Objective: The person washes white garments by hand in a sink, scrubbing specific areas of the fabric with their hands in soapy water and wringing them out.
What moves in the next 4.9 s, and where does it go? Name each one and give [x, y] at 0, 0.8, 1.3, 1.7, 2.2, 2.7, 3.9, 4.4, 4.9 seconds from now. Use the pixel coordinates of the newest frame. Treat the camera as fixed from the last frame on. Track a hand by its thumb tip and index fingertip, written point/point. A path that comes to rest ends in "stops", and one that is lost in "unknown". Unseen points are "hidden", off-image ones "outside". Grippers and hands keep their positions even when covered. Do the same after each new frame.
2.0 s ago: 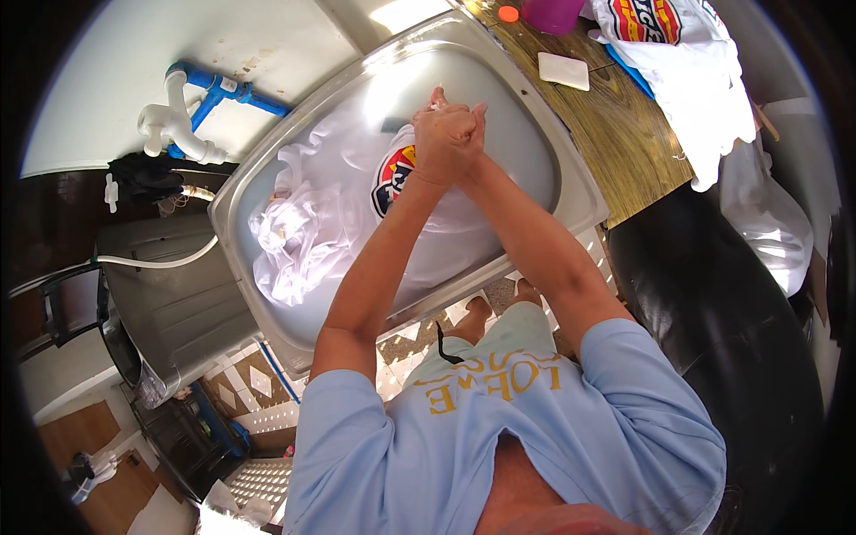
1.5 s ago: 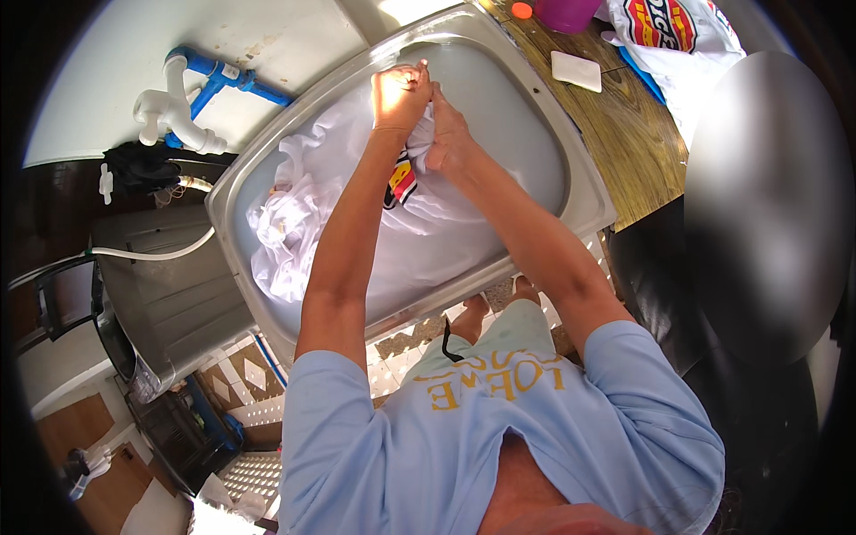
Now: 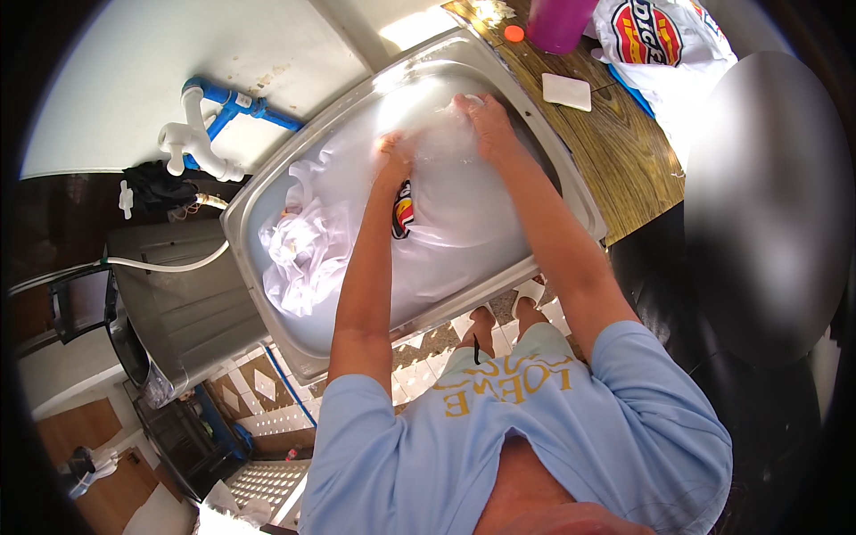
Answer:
white T-shirt with red and yellow logo: [425, 201] [440, 204] [420, 221] [415, 200] [415, 203] [419, 199] [458, 147] [473, 171] [404, 192]
left hand: [416, 129]/[414, 139] [438, 98]/[433, 123] [412, 112]/[406, 137] [365, 105]/[361, 141] [398, 142]/[396, 139] [392, 135]/[398, 131] [544, 101]/[545, 94] [520, 80]/[523, 86] [365, 126]/[371, 124]
right hand: [453, 101]/[457, 101] [438, 97]/[417, 113] [418, 111]/[393, 130] [441, 85]/[425, 111] [439, 86]/[433, 103] [438, 85]/[434, 98] [500, 113]/[468, 109] [483, 98]/[452, 99] [417, 100]/[405, 107]

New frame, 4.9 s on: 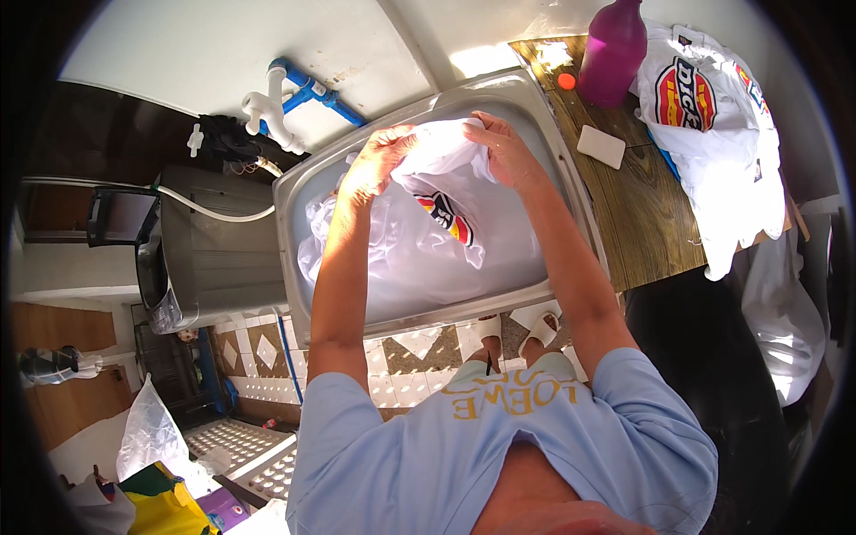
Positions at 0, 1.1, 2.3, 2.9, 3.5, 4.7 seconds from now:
white T-shirt with red and yellow logo: [439, 201] [459, 226] [458, 224] [446, 206] [450, 204] [456, 221]
left hand: [420, 136]/[426, 136] [464, 121]/[461, 132] [490, 136]/[480, 150] [409, 116]/[411, 149] [446, 134]/[439, 149] [487, 125]/[474, 142]
right hand: [467, 124]/[456, 128] [472, 126]/[450, 132] [479, 131]/[456, 145] [481, 116]/[470, 131] [475, 119]/[478, 124] [498, 122]/[472, 135]

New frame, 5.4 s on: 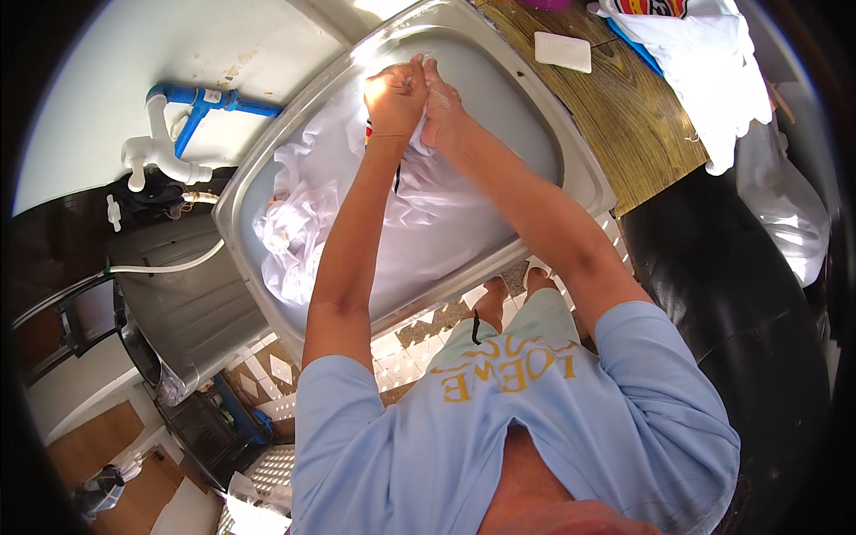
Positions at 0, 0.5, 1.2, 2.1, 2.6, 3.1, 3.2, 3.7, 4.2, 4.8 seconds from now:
white T-shirt with red and yellow logo: [417, 181] [428, 183] [392, 166] [386, 179] [392, 180] [399, 182] [403, 176] [415, 173] [412, 184] [445, 190]
left hand: [416, 56]/[405, 82] [450, 77]/[435, 102] [331, 74]/[334, 102] [289, 118]/[295, 106] [299, 132]/[314, 133] [309, 123]/[323, 134] [333, 115]/[341, 124] [361, 137]/[355, 135] [382, 81]/[383, 102] [386, 57]/[408, 91]
right hand: [430, 56]/[415, 81] [444, 64]/[417, 80] [400, 62]/[398, 69] [388, 78]/[389, 74] [374, 82]/[379, 81] [381, 70]/[383, 67] [389, 69]/[394, 62] [402, 69]/[399, 79] [383, 90]/[367, 102] [415, 69]/[399, 84]

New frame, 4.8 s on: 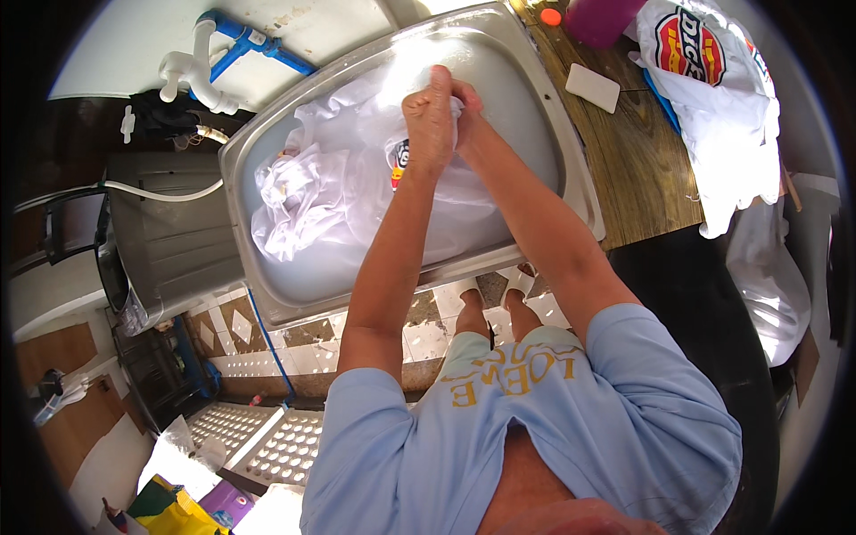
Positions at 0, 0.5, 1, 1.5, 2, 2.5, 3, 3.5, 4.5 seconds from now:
white T-shirt with red and yellow logo: [444, 187] [440, 185] [408, 173] [411, 172] [428, 175] [422, 165] [421, 167] [409, 168] [425, 176]
left hand: [423, 51]/[434, 87] [457, 87]/[442, 110] [342, 107]/[351, 122] [346, 102]/[357, 115] [396, 127]/[390, 124] [485, 89]/[467, 110] [385, 80]/[380, 112] [390, 129]/[376, 126] [422, 76]/[414, 104]
right hand: [445, 69]/[426, 80] [452, 75]/[430, 100] [432, 78]/[431, 77] [436, 68]/[434, 66] [428, 93]/[433, 96] [439, 88]/[417, 85] [434, 66]/[417, 84] [442, 57]/[432, 63] [422, 78]/[411, 92]

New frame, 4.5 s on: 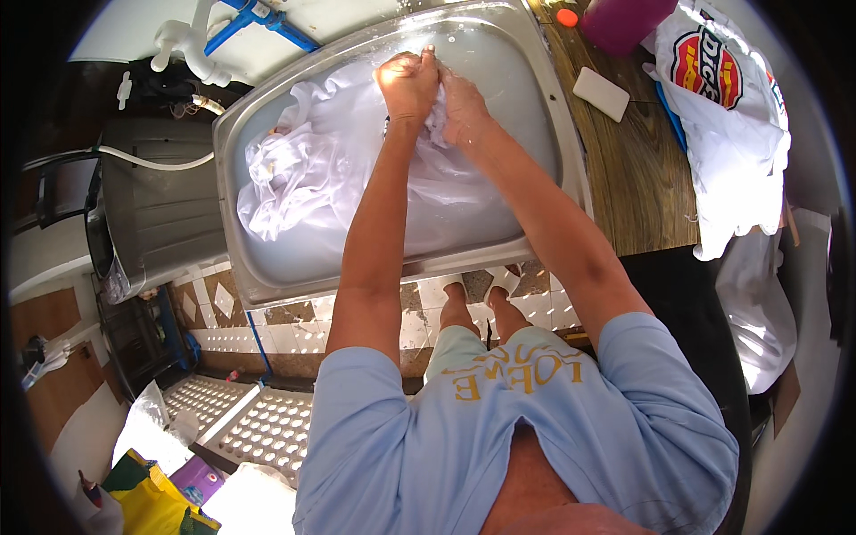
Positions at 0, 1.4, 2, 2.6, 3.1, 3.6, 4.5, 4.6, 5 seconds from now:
white T-shirt with red and yellow logo: [428, 158] [417, 144] [427, 140] [419, 143] [399, 151] [360, 157] [343, 169] [335, 177] [337, 153]
left hand: [443, 55]/[429, 82] [377, 78]/[383, 85] [374, 52]/[402, 64] [483, 74]/[466, 96] [321, 79]/[340, 106] [277, 101]/[299, 125] [285, 81]/[309, 81] [245, 96]/[271, 87] [162, 133]/[180, 111]
right hand: [441, 58]/[427, 70] [463, 46]/[463, 42] [469, 42]/[445, 50] [460, 54]/[431, 63] [456, 19]/[443, 39] [391, 2]/[397, 24] [320, 50]/[328, 36] [371, 80]/[379, 46] [417, 64]/[415, 48]

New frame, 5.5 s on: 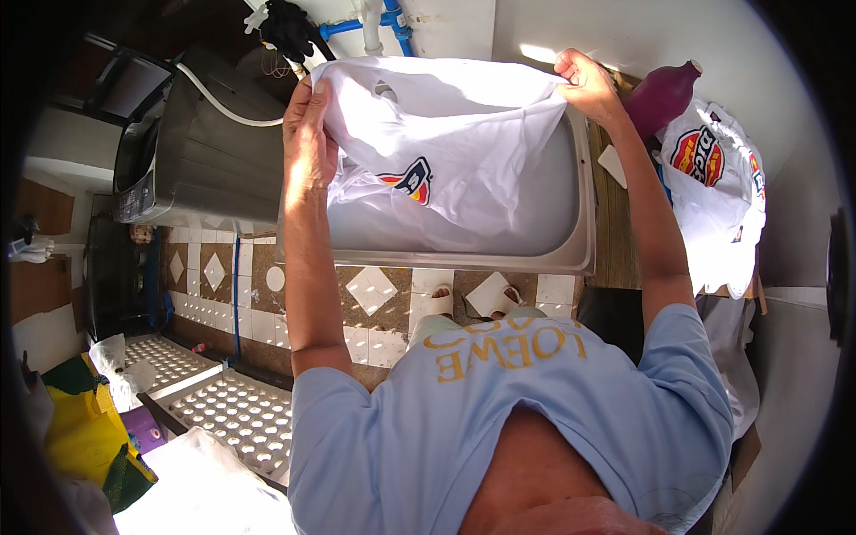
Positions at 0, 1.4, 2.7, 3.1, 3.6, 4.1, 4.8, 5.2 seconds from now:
white T-shirt with red and yellow logo: [435, 150] [496, 174] [533, 152] [490, 190] [476, 179] [476, 175] [485, 170] [487, 162]
left hand: [326, 85]/[333, 69] [401, 78]/[418, 86] outside [492, 153]/[498, 127] [536, 153]/[528, 146] [499, 112]/[492, 115] [470, 162]/[456, 130] [474, 130]/[480, 128]
right hand: [560, 83]/[560, 72] [636, 115]/[619, 108] [608, 53]/[609, 74] [506, 142]/[516, 141] [531, 128]/[518, 120] [519, 116]/[506, 124] [524, 168]/[530, 169] [527, 144]/[504, 139]

